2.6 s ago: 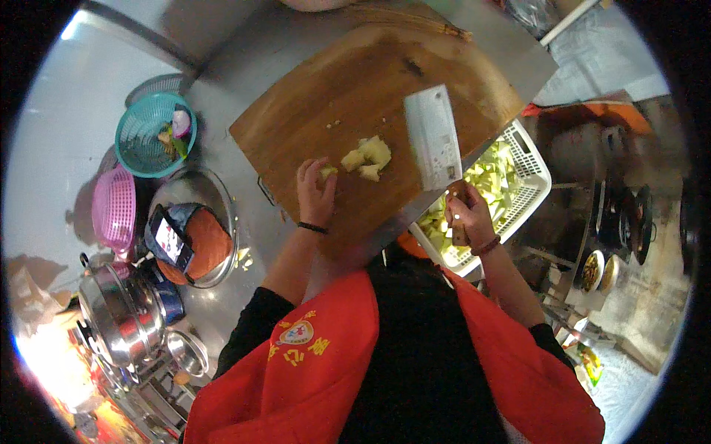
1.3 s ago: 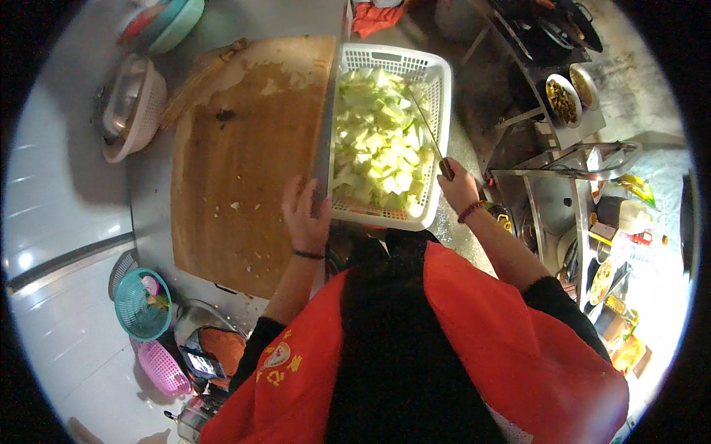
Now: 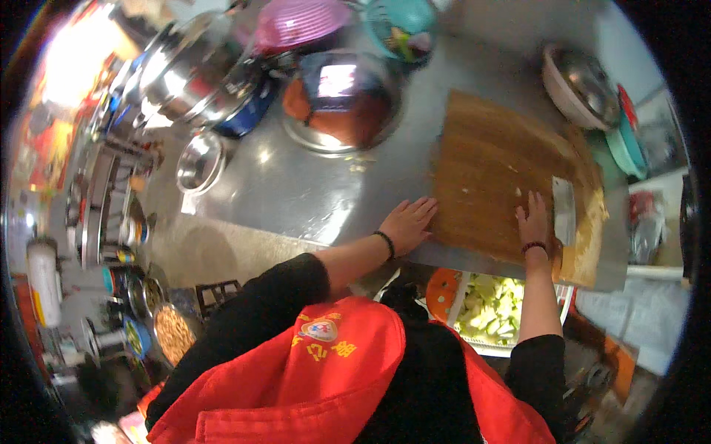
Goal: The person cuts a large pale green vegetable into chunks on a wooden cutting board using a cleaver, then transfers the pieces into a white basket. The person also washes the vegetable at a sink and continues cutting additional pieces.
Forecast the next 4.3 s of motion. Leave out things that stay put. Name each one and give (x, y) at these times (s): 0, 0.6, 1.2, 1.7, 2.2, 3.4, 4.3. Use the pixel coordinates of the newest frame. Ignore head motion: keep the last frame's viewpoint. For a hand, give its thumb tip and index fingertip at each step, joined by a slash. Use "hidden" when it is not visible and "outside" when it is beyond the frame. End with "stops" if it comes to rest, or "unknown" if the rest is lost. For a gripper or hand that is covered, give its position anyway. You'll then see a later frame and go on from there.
left hand: (430, 234)/(436, 210) (247, 304)/(246, 301) (229, 307)/(238, 311) (172, 260)/(197, 239) (168, 285)/(172, 281) (123, 255)/(125, 259) (103, 210)/(105, 211)
right hand: (520, 208)/(532, 195) (324, 260)/(320, 246) (258, 243)/(257, 235) (208, 243)/(197, 231) (174, 239)/(181, 235) (131, 192)/(135, 189) (151, 154)/(154, 154)

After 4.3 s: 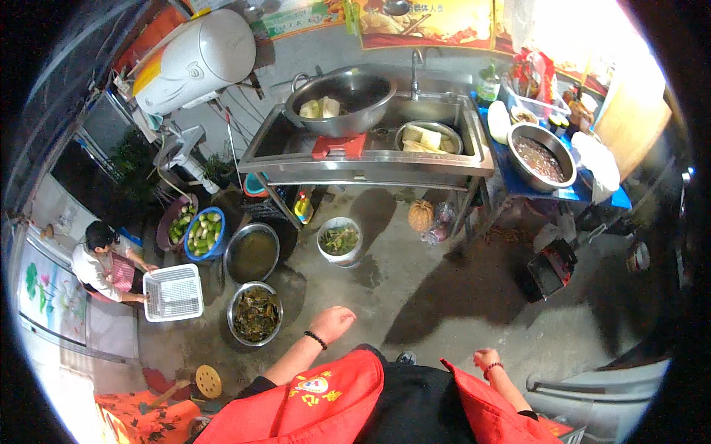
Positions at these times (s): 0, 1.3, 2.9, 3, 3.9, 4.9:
long pale peeled melon slab: (420, 147) (420, 147) (420, 147) (420, 147) (417, 173) (423, 175)
short pale green melon piece: (310, 109) (310, 109) (355, 112) stops
left hand: (352, 320)/(353, 318) (369, 140)/(367, 137) (347, 113)/(349, 104) (348, 112)/(350, 104) (421, 169)/(422, 166) (419, 166)/(408, 155)
right hand: (474, 355)/(473, 355) (452, 167)/(452, 166) (443, 164)/(447, 167) (444, 165)/(447, 167) (427, 175)/(437, 183) (432, 172)/(441, 173)

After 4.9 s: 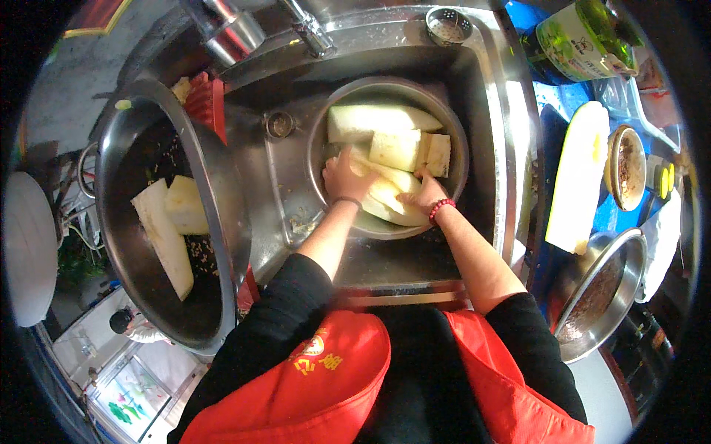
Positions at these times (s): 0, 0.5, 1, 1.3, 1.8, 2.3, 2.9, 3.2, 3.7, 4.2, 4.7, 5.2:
long pale peeled melon slab: (383, 189) (380, 211) (379, 205) (362, 193) (338, 213) (321, 213) (322, 165) (357, 142) (356, 151) (329, 196) (322, 211) (337, 213)
left hand: (373, 173)/(347, 147) (359, 184)/(331, 170) (367, 201)/(353, 192) (328, 173)/(355, 164) (325, 179)/(362, 164) (287, 189)/(313, 172) (290, 146)/(318, 134) (351, 143)/(313, 116) (366, 193)/(331, 162) (322, 204)/(313, 177) (302, 217)/(326, 204) (311, 217)/(331, 198)
right hand: (399, 198)/(417, 174) (393, 221)/(401, 221) (395, 242)/(421, 222) (389, 265)/(422, 215) (356, 314)/(362, 271) (298, 75)/(317, 18) (296, 118)/(311, 94) (353, 151)/(375, 124) (366, 148)/(375, 130) (331, 212)/(360, 162) (327, 119)/(322, 104) (324, 65)/(316, 47)

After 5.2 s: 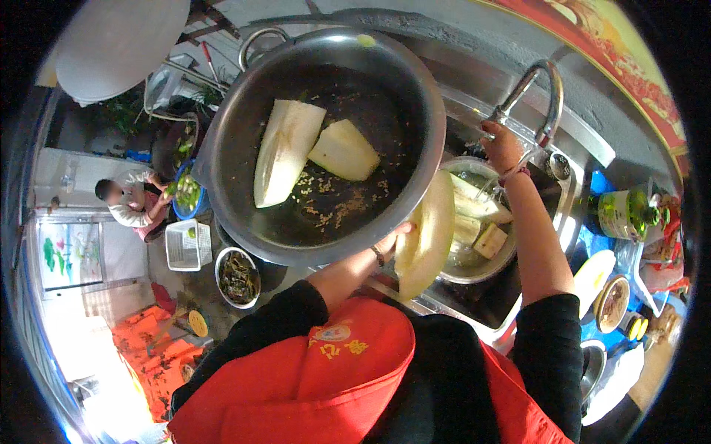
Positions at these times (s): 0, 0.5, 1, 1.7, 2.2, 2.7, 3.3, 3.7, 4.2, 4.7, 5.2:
long pale peeled melon slab: (425, 235) (435, 238) (418, 228) (438, 240) (441, 243) (445, 260) (400, 298) (357, 329) (265, 413) outside outside
large green-backed melon slab: (592, 280) (592, 280) (591, 291) (602, 306) (593, 317) (526, 327) (507, 339) (467, 317) (358, 350) (251, 352) (207, 377)
left hand: (410, 225)/(423, 223) (410, 227)/(422, 227) (403, 223)/(418, 222) (424, 237)/(437, 236) (427, 243)/(441, 237) (418, 247)/(446, 248) (370, 298)/(399, 277) (333, 344)/(332, 303) (264, 423)/(255, 410) outside outside
right hand: (483, 139)/(485, 125) (518, 129)/(519, 124) (563, 273)/(583, 275) (564, 296)/(590, 296) (575, 297)/(573, 279) (535, 305)/(525, 270) (526, 299)/(504, 264) (506, 267)/(489, 246) (391, 305)/(388, 280) (245, 328)/(247, 314) (200, 362)/(206, 359)

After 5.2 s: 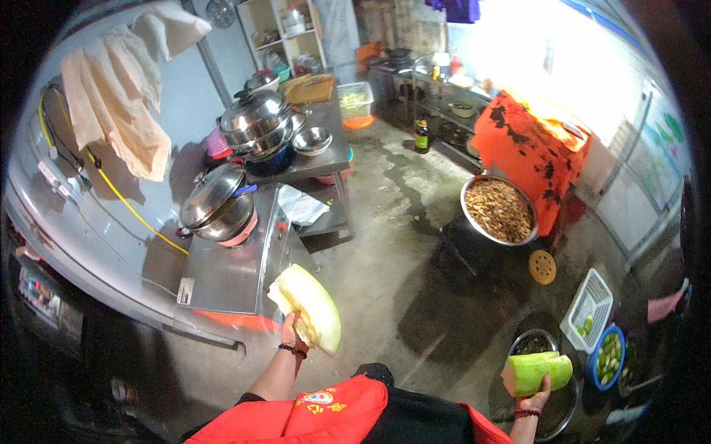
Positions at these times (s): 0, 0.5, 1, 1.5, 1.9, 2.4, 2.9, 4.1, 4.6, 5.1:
long pale peeled melon slab: (309, 306) (307, 245) (326, 181) (331, 132) (335, 113) (326, 107) (303, 103) (299, 92) stops
large green-backed melon slab: (537, 373) (511, 262) (489, 176) (450, 124) (445, 107) (408, 90) (368, 80) (325, 86) (348, 102) (359, 106)
left hand: (292, 311)/(302, 304) (294, 251)/(303, 248) (312, 184)/(321, 183) (320, 135)/(327, 135) (329, 115)/(331, 118) (322, 108)/(321, 112) (301, 101)/(298, 107) (333, 82)/(326, 93) (354, 97)/(349, 107) (364, 100)/(360, 109)
right hand: (549, 375)/(542, 365) (522, 259)/(516, 255) (495, 175)/(491, 174) (455, 120)/(452, 121) (448, 101)/(445, 105) (411, 86)/(409, 90) (371, 75)/(369, 80) (332, 80)/(326, 87) (329, 94)/(326, 96) (316, 96)/(313, 94)

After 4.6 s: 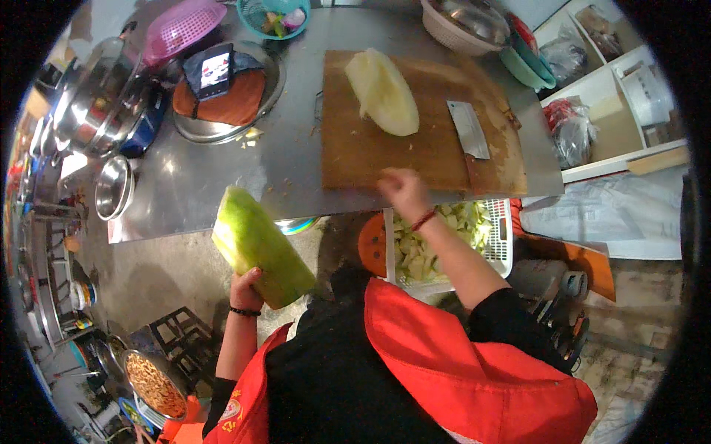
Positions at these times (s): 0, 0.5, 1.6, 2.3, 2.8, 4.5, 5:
cleaver with wooden handle: (470, 134) (473, 126) (168, 266) (146, 306) (141, 323) (173, 364) (175, 203)
large green-backed melon slab: (261, 248) (226, 277) (210, 308) (202, 329) (199, 342) (194, 334) (191, 307)
left hand: (256, 270)/(260, 247) (236, 295)/(233, 276) (231, 315)/(205, 302) (227, 334)/(191, 327) (223, 347)/(188, 337) (207, 334)/(194, 330) (213, 309)/(181, 301)
right hand: (381, 182)/(387, 174) (469, 150)/(481, 145) (220, 275)/(222, 278) (186, 308)/(190, 308) (174, 316)/(178, 314) (212, 331)/(198, 331) (222, 233)/(232, 235)

